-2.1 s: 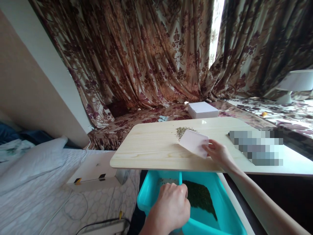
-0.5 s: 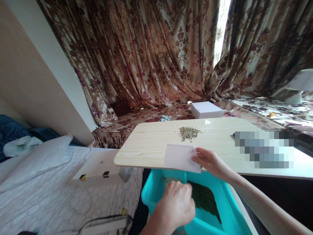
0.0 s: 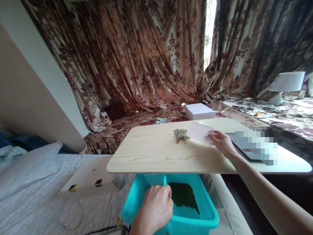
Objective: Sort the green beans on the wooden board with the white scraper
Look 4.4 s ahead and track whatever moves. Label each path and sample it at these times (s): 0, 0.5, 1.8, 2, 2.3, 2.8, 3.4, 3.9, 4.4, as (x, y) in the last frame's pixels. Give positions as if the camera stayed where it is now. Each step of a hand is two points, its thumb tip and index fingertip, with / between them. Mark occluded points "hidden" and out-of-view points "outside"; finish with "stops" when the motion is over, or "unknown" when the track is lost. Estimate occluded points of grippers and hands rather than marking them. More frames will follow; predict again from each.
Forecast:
white plastic scraper: (201, 133) (197, 139) (206, 151) (203, 159) (204, 144) (202, 144) stops
right hand: (208, 135)/(207, 133) (205, 139)/(204, 138) (215, 151)/(215, 150) (215, 155)/(211, 154) (214, 143)/(213, 142) (211, 143)/(209, 140) stops

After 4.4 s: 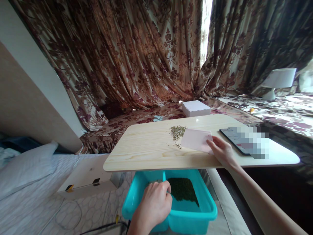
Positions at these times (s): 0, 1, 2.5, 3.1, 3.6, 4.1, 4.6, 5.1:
white plastic scraper: (197, 140) (195, 142) (193, 142) (194, 152) (204, 131) (203, 134) (200, 134) (200, 134)
turquoise two-compartment tub: (169, 198) (169, 199) (169, 199) (170, 196) (172, 191) (168, 188) (165, 186) (173, 190)
left hand: (165, 193)/(171, 193) (165, 193)/(170, 193) (164, 193)/(170, 193) (164, 189)/(169, 191) (166, 187)/(171, 188) unknown
right hand: (207, 140)/(204, 138) (206, 140)/(203, 139) (202, 141)/(201, 141) (203, 147)/(202, 147) (211, 134)/(211, 134) (210, 138)/(208, 138) stops

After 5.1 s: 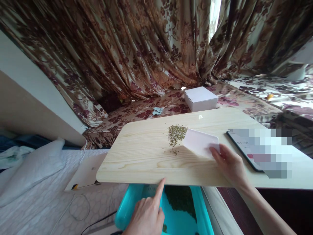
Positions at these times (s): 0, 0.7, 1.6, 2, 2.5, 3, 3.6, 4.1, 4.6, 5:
white plastic scraper: (201, 144) (195, 148) (191, 151) (193, 151) (191, 152) (190, 152) (189, 154) (189, 152) (186, 156) (182, 160)
pile of green beans: (177, 134) (175, 138) (174, 139) (173, 140) (172, 142) (171, 144) (169, 147) stops
left hand: (158, 209)/(161, 180) (162, 219)/(168, 196) (163, 217)/(170, 201) (160, 217)/(168, 201) (160, 216)/(167, 201) (160, 217)/(167, 200) (160, 216)/(167, 201) (157, 213)/(165, 199) (156, 212)/(164, 198) (156, 212)/(163, 197)
right hand: (212, 149)/(210, 148) (206, 149)/(205, 149) (201, 152)/(200, 152) (202, 152)/(201, 152) (200, 153)/(199, 151) (198, 154)/(197, 151) (197, 155)/(197, 152) (198, 154)/(197, 151) (195, 158)/(194, 155) (192, 163)/(192, 162)

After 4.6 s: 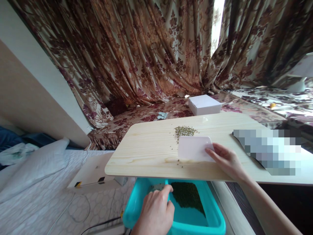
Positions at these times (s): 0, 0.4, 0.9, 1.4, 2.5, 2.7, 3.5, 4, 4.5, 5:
white plastic scraper: (196, 149) (193, 152) (192, 157) (204, 141) (201, 151) (197, 155) (202, 145) (200, 143) (199, 145) (198, 145)
turquoise two-compartment tub: (173, 207) (173, 206) (173, 207) (175, 208) (194, 213) (195, 213) (189, 213) (175, 211) stops
left hand: (168, 201)/(173, 190) (168, 200)/(173, 189) (168, 200)/(173, 190) (169, 203)/(176, 193) (190, 214)/(196, 207) (190, 214)/(195, 208) (184, 213)/(190, 207) (170, 211)/(177, 203) (168, 209)/(176, 202) (168, 209)/(176, 201)
right hand: (205, 149)/(203, 149) (203, 153)/(202, 154) (203, 155)/(200, 157) (213, 143)/(213, 142) (210, 153)/(211, 155) (206, 157)/(207, 158) (210, 150)/(211, 150) (210, 145)/(210, 147) (208, 146)/(208, 148) (207, 146)/(207, 148)

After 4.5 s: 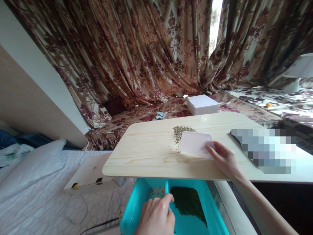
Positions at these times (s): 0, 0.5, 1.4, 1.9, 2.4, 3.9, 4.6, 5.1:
white plastic scraper: (197, 144) (196, 145) (195, 146) (200, 148) (192, 147) (189, 154) (184, 158) (199, 153)
left hand: (166, 210)/(174, 201) (166, 209)/(174, 201) (166, 209)/(173, 201) (164, 209)/(172, 200) (166, 209)/(173, 201) (162, 207)/(169, 198) (162, 208)/(168, 198) (163, 209)/(170, 200)
right hand: (206, 145)/(206, 148) (205, 146)/(205, 148) (205, 146)/(204, 147) (210, 146)/(209, 147) (202, 147)/(202, 150) (198, 153)/(198, 154) (196, 157)/(192, 153) (208, 157)/(208, 154)

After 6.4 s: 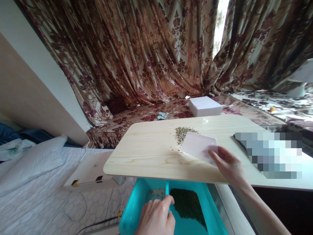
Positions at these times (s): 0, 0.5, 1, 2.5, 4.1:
right hand: (208, 151)/(208, 149) (208, 152)/(208, 151) (207, 152)/(207, 151) (203, 151)/(203, 152) (204, 158)/(202, 156)

